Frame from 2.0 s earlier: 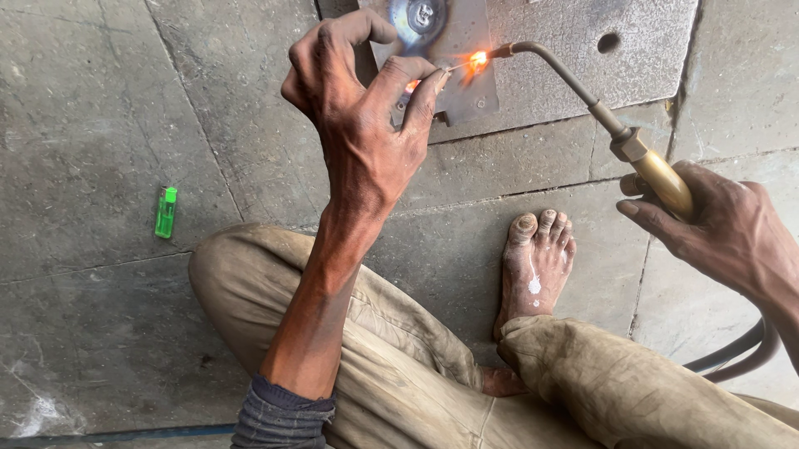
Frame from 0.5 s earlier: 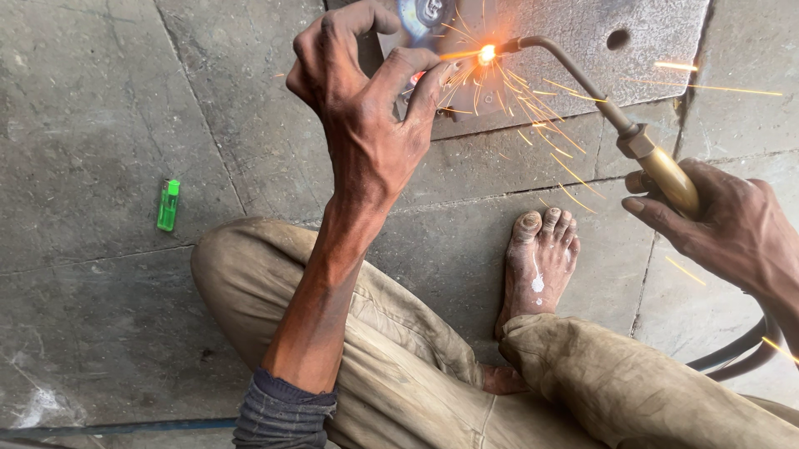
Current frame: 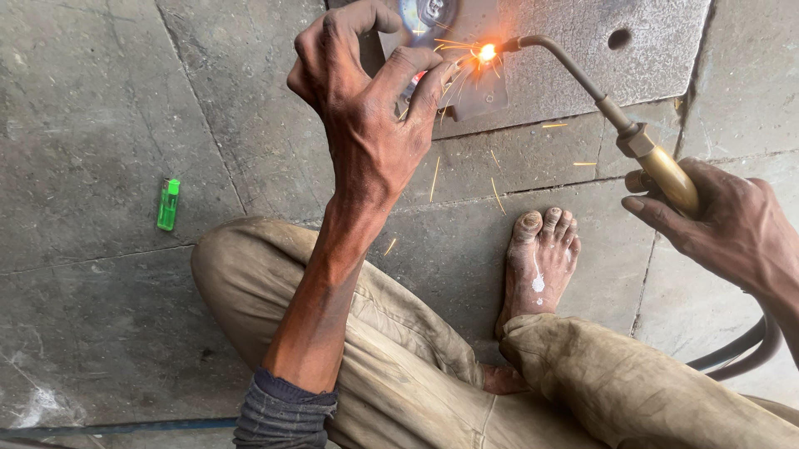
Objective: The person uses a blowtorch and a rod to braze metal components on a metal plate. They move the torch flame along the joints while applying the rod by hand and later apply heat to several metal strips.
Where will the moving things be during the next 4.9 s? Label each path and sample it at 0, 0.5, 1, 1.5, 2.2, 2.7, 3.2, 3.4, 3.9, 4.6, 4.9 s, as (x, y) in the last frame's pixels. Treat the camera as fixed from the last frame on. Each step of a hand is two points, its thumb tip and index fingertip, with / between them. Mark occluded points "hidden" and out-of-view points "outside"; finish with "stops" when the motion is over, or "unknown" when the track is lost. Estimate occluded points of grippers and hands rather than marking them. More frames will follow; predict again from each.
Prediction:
brass gas blowtorch: (638, 143) (638, 143) (636, 142) (634, 143) (657, 150) (638, 153) (627, 154) stops
thin filler rod: (462, 60) (463, 59) (462, 60) (445, 49) (455, 110) (470, 82) (470, 84) (471, 85) (467, 85) (468, 79) (470, 77)
left hand: (449, 76)/(435, 65) (450, 77)/(437, 66) (453, 73)/(439, 68) (427, 56)/(413, 55) (434, 133)/(422, 137) (469, 110)/(457, 97) (470, 107)/(458, 91) (469, 106)/(457, 91) (467, 106)/(456, 85) (469, 101)/(461, 75) (468, 101)/(459, 78)
right hand: (634, 216)/(646, 190) (634, 216)/(648, 191) (632, 216)/(645, 189) (630, 217)/(644, 191) (652, 215)/(663, 196) (632, 223)/(653, 201) (623, 226)/(645, 201) (629, 225)/(649, 198) (626, 224)/(646, 195) stops

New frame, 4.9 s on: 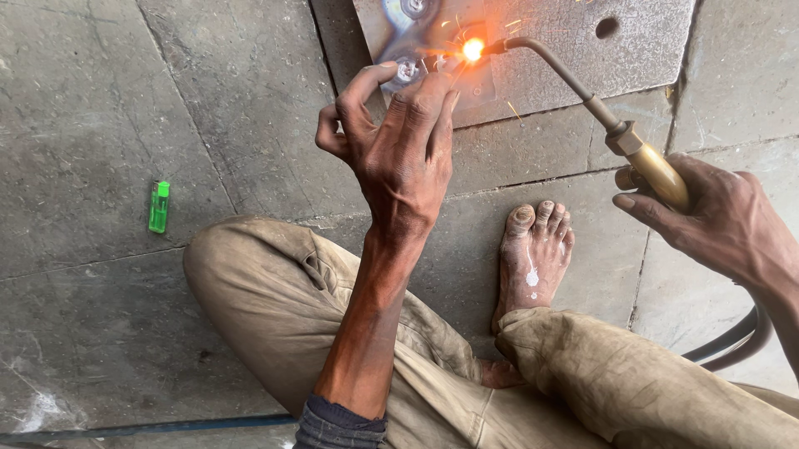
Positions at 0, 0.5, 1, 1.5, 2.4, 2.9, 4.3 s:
brass gas blowtorch: (625, 141) (627, 142) (624, 139) (622, 141) outside outside (781, 132)
thin filler rod: (461, 70) (463, 73) (460, 68) (460, 70) (325, 109) (334, 94) hidden
left hand: (460, 94)/(450, 71) (460, 93)/(449, 72) (460, 87)/(452, 67) (458, 85)/(451, 65) (279, 103)/(266, 89) (309, 113)/(306, 103) outside
right hand: (624, 211)/(642, 180) (626, 211)/(643, 181) (622, 209)/(637, 183) (621, 212)/(637, 185) (762, 179)/(733, 177) (748, 175)/(720, 178) (714, 165)/(685, 179)

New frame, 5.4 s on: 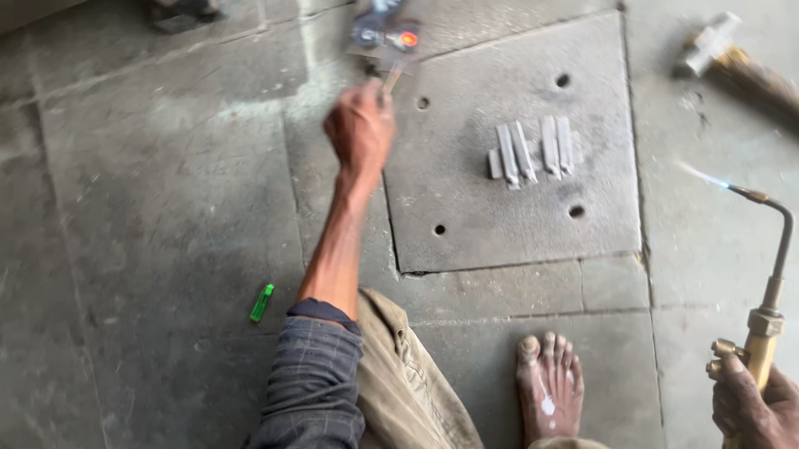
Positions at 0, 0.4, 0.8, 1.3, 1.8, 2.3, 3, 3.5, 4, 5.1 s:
brass gas blowtorch: (765, 324) outside outside outside (778, 118) (774, 255) (794, 272) (781, 272) (779, 271) (745, 279)
thin filler rod: (392, 79) (422, 189) (382, 115) (375, 104) (367, 93) (363, 77) hidden hidden hidden (514, 165)
left hand: (384, 97)/(379, 101) (408, 196)/(405, 205) (371, 122)/(373, 128) (291, 114)/(289, 119) (355, 115)/(347, 120) (349, 91)/(345, 96) (508, 178)/(498, 165) (512, 172)/(503, 168) (511, 175)/(503, 167) (498, 169)/(489, 168)
right hand: (732, 363)/(721, 361) (692, 384)/(691, 381) (590, 370)/(602, 361) (577, 362)/(598, 341) (585, 354)/(609, 348) (623, 366)/(629, 356) (786, 330)/(794, 320) (784, 336)/outside (786, 333)/outside (756, 327)/(768, 301)

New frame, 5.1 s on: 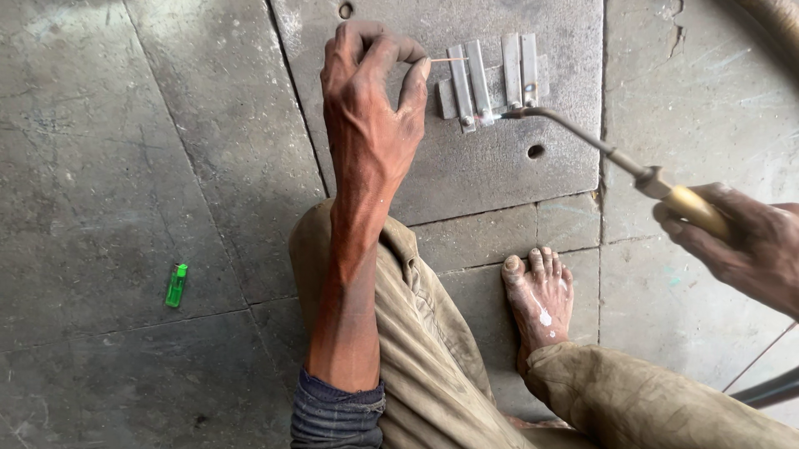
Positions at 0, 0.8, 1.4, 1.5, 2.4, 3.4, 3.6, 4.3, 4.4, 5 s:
brass gas blowtorch: (654, 183) (642, 179) (644, 180) (642, 180) (644, 178) (640, 178) stops
thin filler rod: (448, 60) (425, 61) (418, 41) (422, 47) (392, 42) (403, 46) (412, 46) (472, 98) stops
left hand: (427, 66)/(414, 64) (405, 59)/(398, 57) (384, 44)/(382, 50) (394, 51)/(387, 50) (357, 48)/(353, 51) (382, 53)/(367, 55) (392, 55)/(375, 55) (464, 90)/(449, 85) stops
right hand: (658, 229)/(668, 202) (655, 237)/(668, 209) (658, 239)/(667, 212) (655, 241)/(671, 216) (661, 238)/(669, 212) (660, 244)/(676, 222) (655, 239)/(670, 216) (648, 243)/(660, 218) stops

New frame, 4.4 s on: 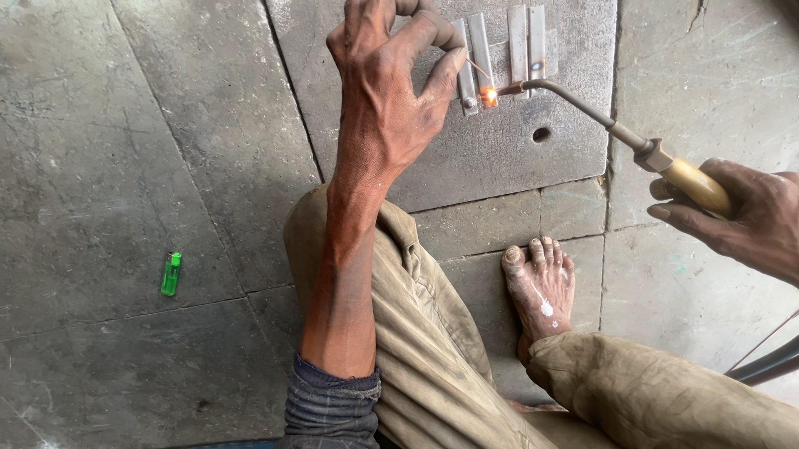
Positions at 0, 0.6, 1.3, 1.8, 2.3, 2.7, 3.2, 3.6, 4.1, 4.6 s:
brass gas blowtorch: (654, 156) (653, 154) (646, 155) (632, 157) stops
thin filler rod: (478, 69) (477, 69) (483, 79) (480, 89) stops
left hand: (469, 59)/(452, 51) (467, 55)/(453, 50) (475, 72)/(464, 62) (475, 81)/(464, 72) (478, 82)/(468, 73) (473, 85)/(469, 72) (478, 81)/(470, 73) (480, 82)/(469, 75) (478, 88)/(472, 79) (477, 89)/(470, 80)
right hand: (660, 224)/(675, 197) (661, 223)/(676, 194) (658, 219)/(666, 192) (655, 219)/(660, 192) (651, 218)/(655, 191) (645, 222)/(650, 195) stops

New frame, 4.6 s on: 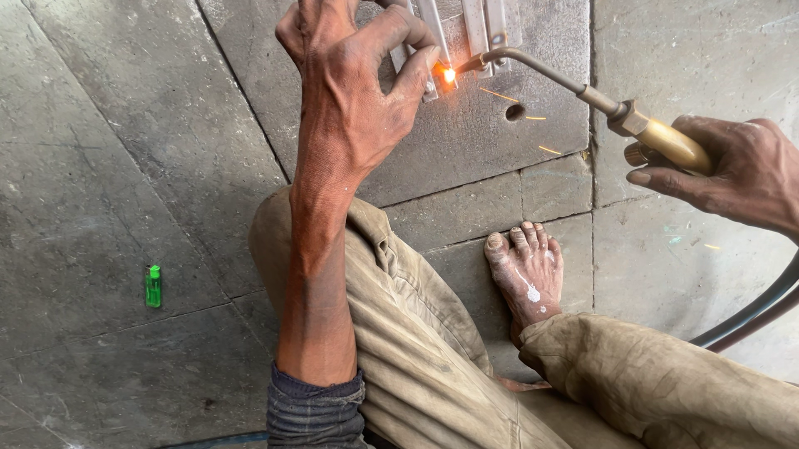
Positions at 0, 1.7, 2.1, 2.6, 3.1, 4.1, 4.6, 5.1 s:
brass gas blowtorch: (628, 120) (668, 118) (598, 160) (570, 165) stops
thin filler rod: (442, 62) hidden (450, 92) (441, 99) stops
right hand: (638, 186)/(646, 153) (650, 188)/(655, 169) (590, 233)/(592, 215) (573, 235)/(583, 205) (572, 234)/(581, 199) (570, 234)/(578, 204) stops

